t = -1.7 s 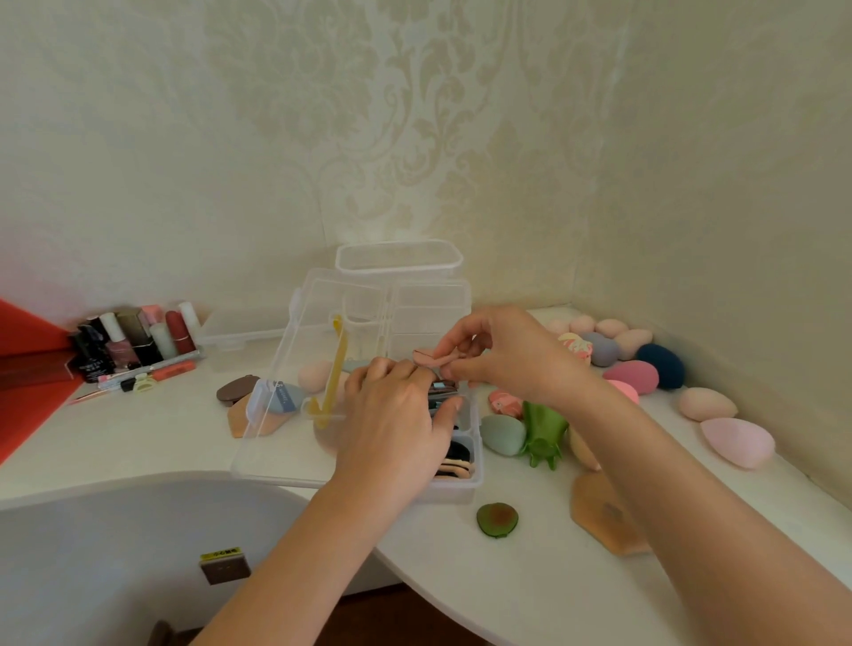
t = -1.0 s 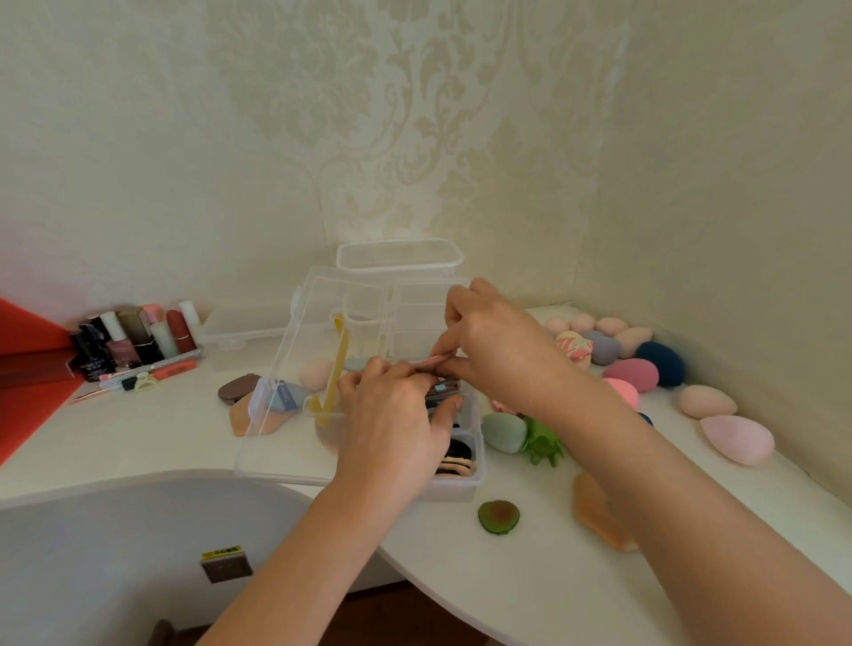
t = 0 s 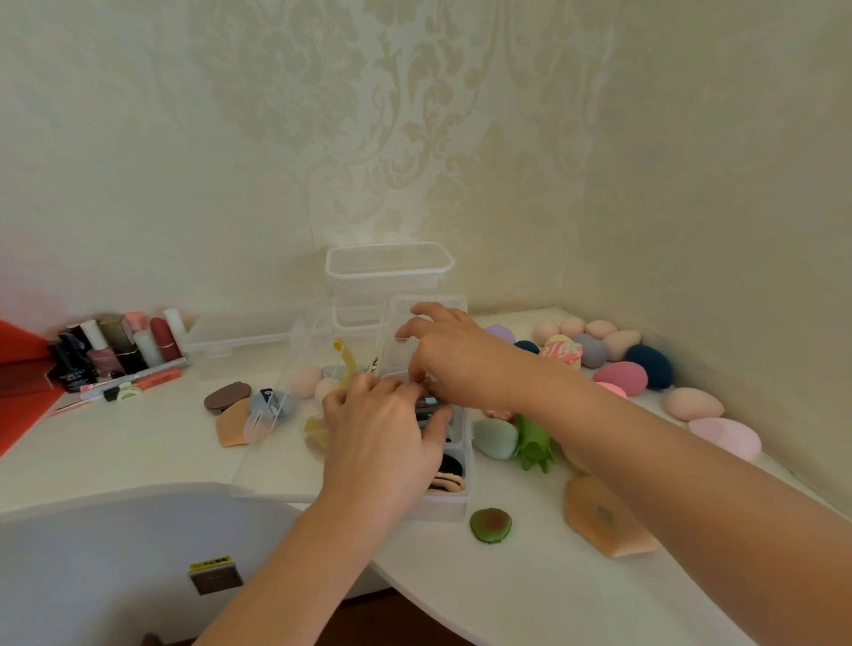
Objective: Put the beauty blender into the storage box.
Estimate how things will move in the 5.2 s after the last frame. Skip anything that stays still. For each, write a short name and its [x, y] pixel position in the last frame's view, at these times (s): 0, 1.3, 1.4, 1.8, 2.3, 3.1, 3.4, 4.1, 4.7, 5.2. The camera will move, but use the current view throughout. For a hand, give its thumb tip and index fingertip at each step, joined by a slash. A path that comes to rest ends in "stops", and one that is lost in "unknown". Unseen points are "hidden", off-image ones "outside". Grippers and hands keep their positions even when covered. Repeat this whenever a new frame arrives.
clear compartment storage box: [419, 416] [420, 420] [422, 421] [421, 416] [426, 409] [430, 413] [434, 415] [436, 418] stops
lavender puff: [498, 334] [498, 334] [498, 334] [498, 334] [492, 335] [427, 363] hidden hidden hidden hidden
blue puff with navy strap: [272, 405] [272, 405] [272, 405] [272, 405] [272, 405] [272, 405] [272, 405] [263, 407] [372, 302] [443, 361]
left hand: [448, 396]/[433, 384] [446, 401]/[429, 379] [447, 406]/[434, 384] [449, 404]/[428, 381] [444, 401]/[429, 372] [452, 408]/[437, 359] [454, 411]/[446, 370] [276, 432]/[288, 403] [360, 294]/[368, 280] [442, 353]/[453, 343]
right hand: [423, 375]/[410, 381] [439, 371]/[448, 390] [441, 388]/[448, 405] [429, 342]/[436, 349] [492, 340]/[502, 311] [416, 351]/[437, 369] [431, 361]/[440, 385] [435, 362]/[433, 370] [432, 369]/[438, 367] [442, 370]/[454, 348]

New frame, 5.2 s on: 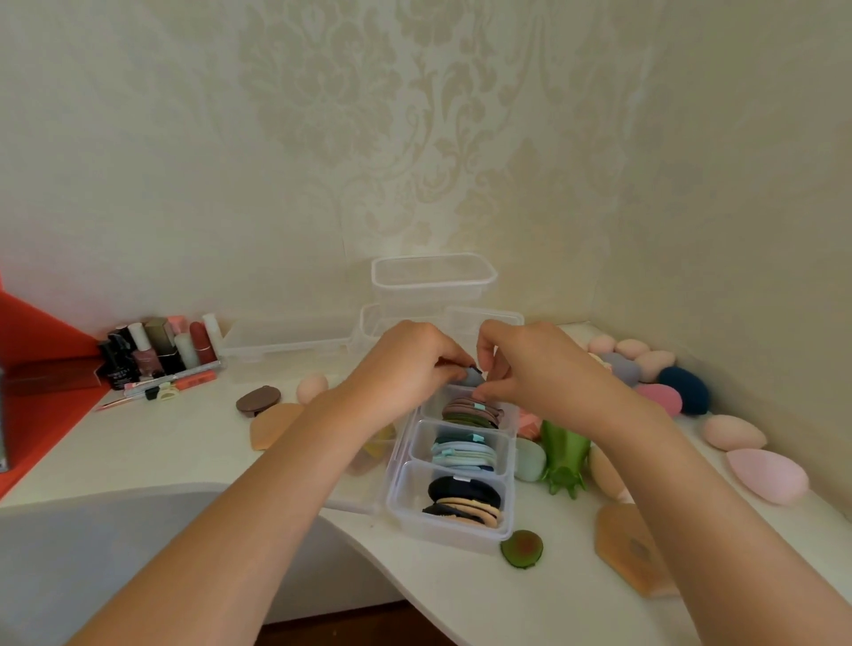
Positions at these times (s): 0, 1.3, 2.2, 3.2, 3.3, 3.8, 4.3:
clear compartment storage box: [466, 432] [499, 428] [488, 428] stops
cream teardrop puff: hidden hidden [462, 304] [487, 349] [487, 351] [484, 359] [482, 359]
left hand: [468, 369]/[479, 359] [391, 392]/[395, 385] [440, 309]/[437, 307] [478, 366]/[475, 358] [477, 367]/[477, 359] [459, 363]/[451, 374] [466, 366]/[457, 377]
right hand: [468, 386]/[480, 364] [506, 382]/[477, 379] [486, 381]/[475, 371] [493, 388]/[475, 383] [493, 390]/[475, 383] [492, 382]/[465, 377] [497, 376]/[459, 370]

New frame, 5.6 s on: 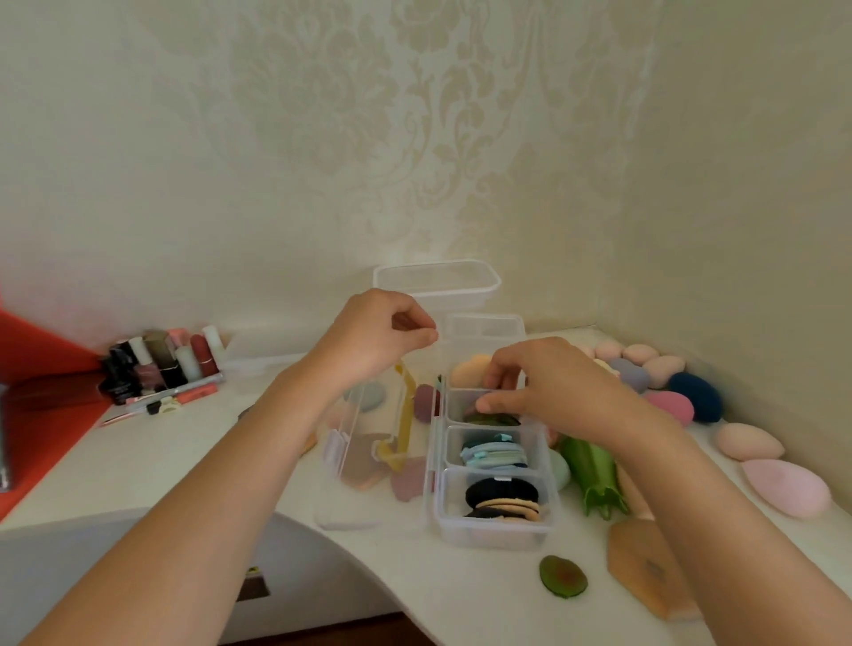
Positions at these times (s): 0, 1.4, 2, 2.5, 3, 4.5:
clear compartment storage box: [490, 433] [461, 412] [258, 401] [249, 471] [375, 477] [381, 477]
cream teardrop puff: [473, 373] [463, 349] [256, 328] [258, 397] [370, 410] hidden
dusty pink puff: [410, 478] hidden hidden hidden hidden [383, 375]
left hand: [439, 335]/[437, 330] [429, 410]/[441, 351] [202, 402]/[231, 351] [200, 464]/[237, 401] [338, 476]/[356, 423] [364, 491]/[390, 431]
right hand: [470, 401]/[486, 393] [527, 413]/[509, 412] [390, 487]/[400, 476] [402, 468]/[400, 447] [434, 440]/[437, 440] [380, 363]/[394, 363]

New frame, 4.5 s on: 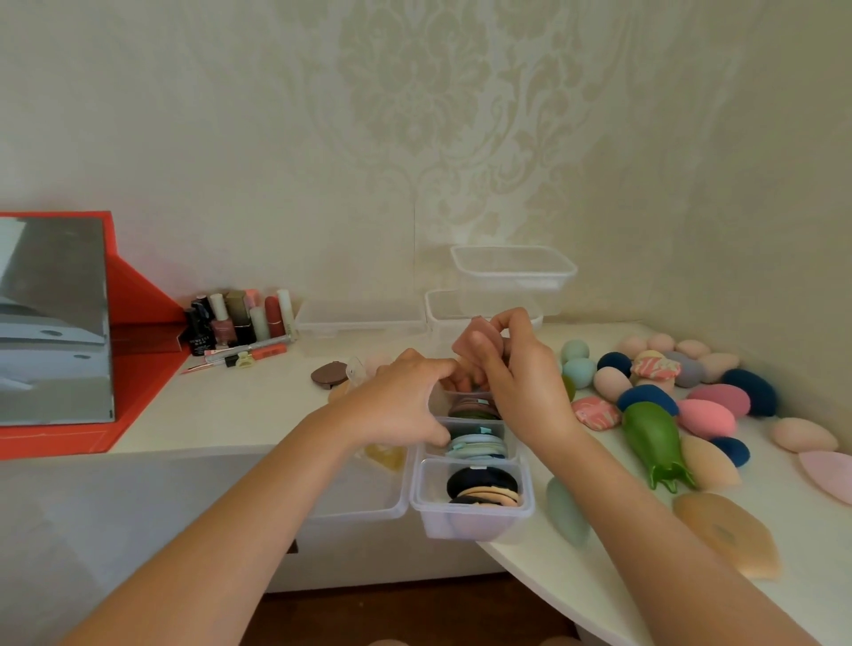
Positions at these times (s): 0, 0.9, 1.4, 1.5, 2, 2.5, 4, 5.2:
clear compartment storage box: [470, 433] [470, 434] [471, 434] [471, 435] [472, 434] [465, 423] [376, 412] [269, 310]
cream teardrop puff: hidden [456, 362] [457, 364] [457, 365] [458, 367] [459, 353] [376, 339] [313, 250]
dusty pink puff: [478, 341] [472, 376] hidden hidden hidden hidden hidden hidden
left hand: [456, 444]/[477, 393] [455, 442]/[474, 400] [453, 435]/[459, 397] [454, 436]/[461, 399] [453, 433]/[462, 398] [445, 407]/[461, 370] [358, 403]/[374, 359] [203, 305]/[220, 295]
right hand: [476, 330]/[486, 332] [467, 384]/[466, 386] [467, 371]/[486, 375] [469, 370]/[487, 372] [479, 382]/[496, 386] [488, 354]/[482, 355] [379, 343]/[413, 351] [358, 279]/[347, 295]

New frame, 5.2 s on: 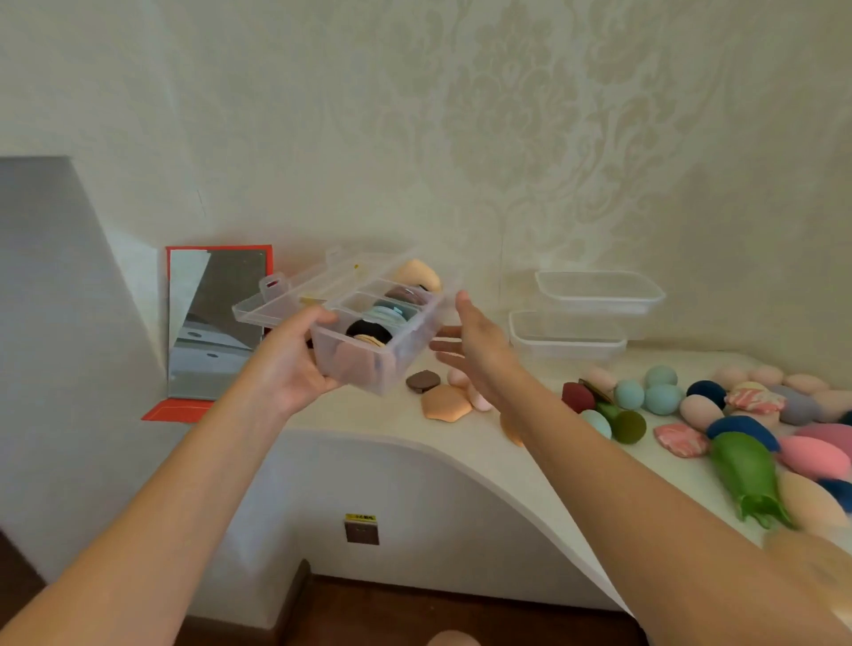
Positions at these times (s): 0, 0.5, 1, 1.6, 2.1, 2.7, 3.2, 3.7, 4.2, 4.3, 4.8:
clear compartment storage box: [386, 324] [356, 363] [343, 377] [393, 420] [421, 425] [421, 423] [422, 427] [429, 438] [439, 441] stops
cream teardrop puff: [417, 276] [396, 326] [383, 339] [418, 376] [437, 374] [435, 374] [444, 375] [455, 386] [463, 389] stops
dark brown oval puff: [423, 381] [420, 384] [435, 383] [510, 389] [487, 340] hidden hidden hidden hidden hidden hidden
small gray-blue puff: hidden [501, 378] [501, 378] [501, 378] [501, 378] [501, 378] [501, 378] [498, 381] [506, 364] [508, 343] [474, 355]
peach pentagon puff: [447, 404] [452, 412] [456, 417] [504, 423] [546, 428] stops
small pale pink egg sponge: [479, 396] [494, 391] [506, 386] hidden hidden [559, 391] stops
tan teardrop puff: [511, 428] [511, 428] [511, 428] [627, 449] [619, 449] [612, 448] stops
left hand: [341, 318]/[350, 310] [302, 344]/[313, 335] [283, 364]/[296, 355] [335, 421]/[352, 413] [373, 416]/[387, 448] [393, 353]/[396, 364] [452, 380]/[454, 374] [459, 383]/[464, 381] [470, 385]/[472, 386] [474, 384]/[476, 384] [476, 387]/[470, 376]
right hand: [453, 300]/[442, 313] [418, 394]/[422, 378] [437, 388]/[436, 368] [523, 387]/[513, 381] [498, 344]/[489, 331] [448, 359]/[436, 363] [510, 343]/[499, 347] [509, 375]/[511, 371] [513, 357]/[500, 353] [522, 336]/[515, 339] [471, 356]/[476, 355]

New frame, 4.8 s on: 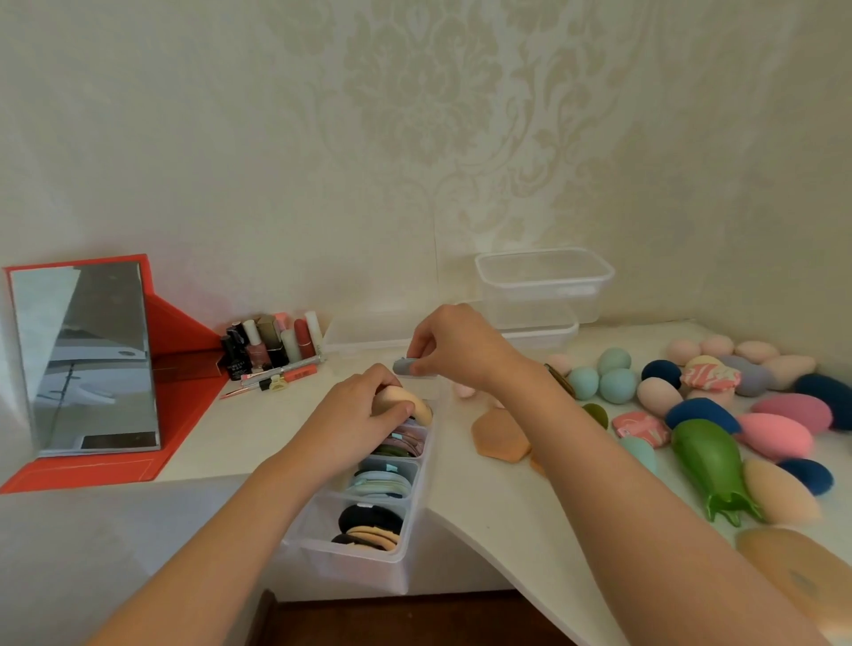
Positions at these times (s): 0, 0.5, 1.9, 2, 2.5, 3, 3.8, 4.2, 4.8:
clear compartment storage box: [379, 473] [378, 475] [391, 468] [394, 468] [393, 464] [397, 467] [401, 462] [410, 463] [414, 465]
cream teardrop puff: [405, 402] [406, 403] [412, 398] [413, 398] [412, 398] [414, 400] [420, 397] [428, 398] [433, 398]
small gray-blue puff: [406, 366] [417, 384] hidden hidden hidden hidden hidden hidden hidden
olive-brown puff with blue strap: [559, 381] [559, 381] [539, 327] [505, 317] [402, 358] hidden hidden hidden hidden
pink and cream marbled puff: [711, 376] [711, 376] [711, 376] [711, 376] [711, 376] [711, 376] hidden hidden [499, 335]
left hand: [413, 402]/[405, 389] [413, 402]/[405, 388] [415, 397]/[426, 393] [416, 397]/[426, 392] [417, 391]/[418, 382] [415, 391]/[416, 380] [418, 393]/[420, 380] [428, 395]/[435, 398] [436, 400]/[435, 399]
right hand: [404, 366]/[411, 362] [414, 379]/[413, 371] [560, 317]/[546, 302] [530, 299]/[501, 290] [409, 366]/[420, 370] [441, 380]/[446, 382] [592, 319]/[571, 321] [681, 382]/[700, 380] [490, 307]/[499, 333]

